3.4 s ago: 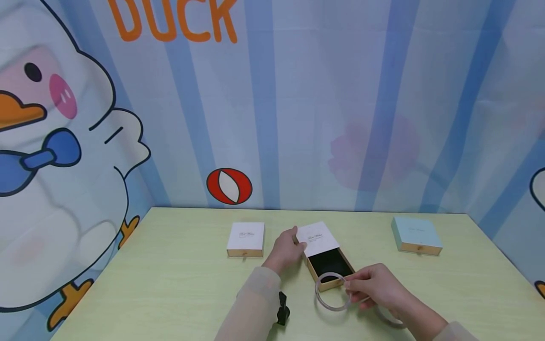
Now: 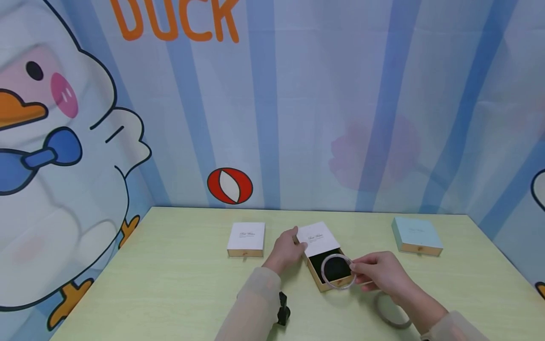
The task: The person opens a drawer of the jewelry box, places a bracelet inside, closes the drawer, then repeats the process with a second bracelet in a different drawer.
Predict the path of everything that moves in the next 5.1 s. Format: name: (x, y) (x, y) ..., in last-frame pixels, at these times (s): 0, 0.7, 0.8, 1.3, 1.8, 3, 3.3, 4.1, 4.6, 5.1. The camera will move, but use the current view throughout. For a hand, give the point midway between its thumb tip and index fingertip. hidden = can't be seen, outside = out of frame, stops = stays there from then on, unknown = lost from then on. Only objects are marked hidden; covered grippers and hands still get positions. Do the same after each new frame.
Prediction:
pale lilac bangle bracelet: (339, 272) (338, 268) (338, 268) (338, 265) (340, 264) (339, 262) (339, 261) (337, 261) stops

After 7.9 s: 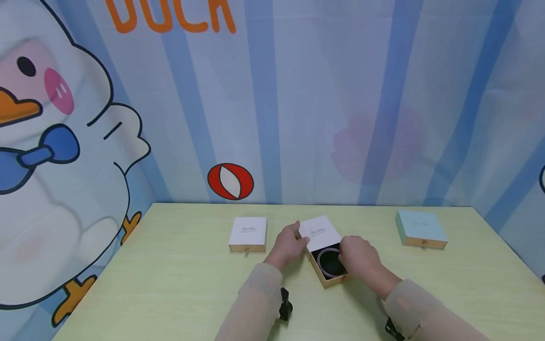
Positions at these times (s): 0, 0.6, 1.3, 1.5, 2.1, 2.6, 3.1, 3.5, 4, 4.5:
right hand: (337, 251) (337, 250) (336, 249) (337, 249) (346, 248) (351, 256) (342, 269) (338, 272) (337, 274) (337, 277)

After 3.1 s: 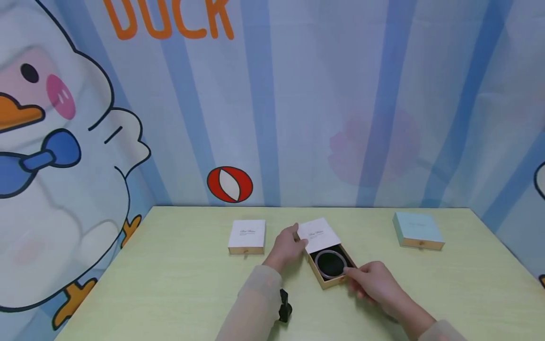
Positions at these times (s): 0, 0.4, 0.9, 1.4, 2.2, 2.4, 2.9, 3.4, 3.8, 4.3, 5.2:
right hand: (340, 270) (336, 273) (335, 275) (335, 278) (334, 276) (334, 276) (332, 274) (331, 273) (330, 273) stops

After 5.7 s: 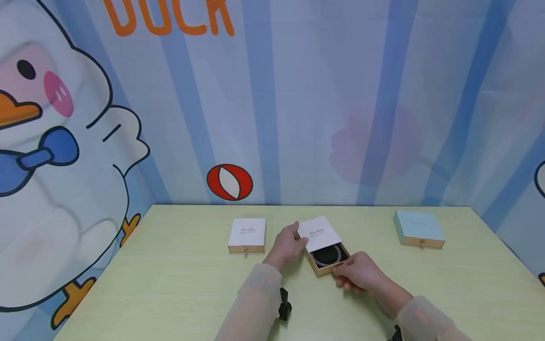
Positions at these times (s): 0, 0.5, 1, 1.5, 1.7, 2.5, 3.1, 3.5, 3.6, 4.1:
right hand: (328, 267) (328, 265) (327, 263) (326, 261) (326, 261) (324, 258) (322, 256) stops

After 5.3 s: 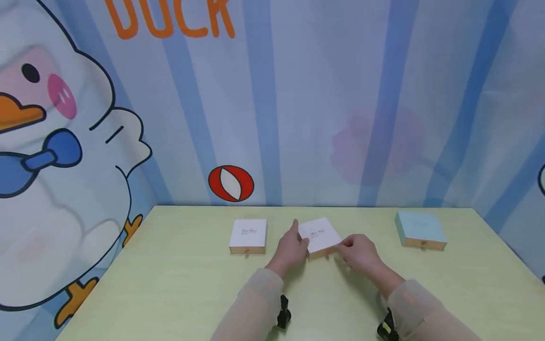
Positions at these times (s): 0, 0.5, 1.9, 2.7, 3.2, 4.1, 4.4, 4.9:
pale pink drawer jewelry box: (320, 238) (320, 238) (320, 238) (318, 238) (316, 238) (309, 237) (305, 237) (299, 237)
left hand: (298, 223) (298, 230) (313, 241) (307, 239) (303, 239) (296, 238) (292, 238) unknown
right hand: (333, 242) (337, 235) (334, 239) (331, 242) (329, 243) (321, 242) (317, 242) (311, 242)

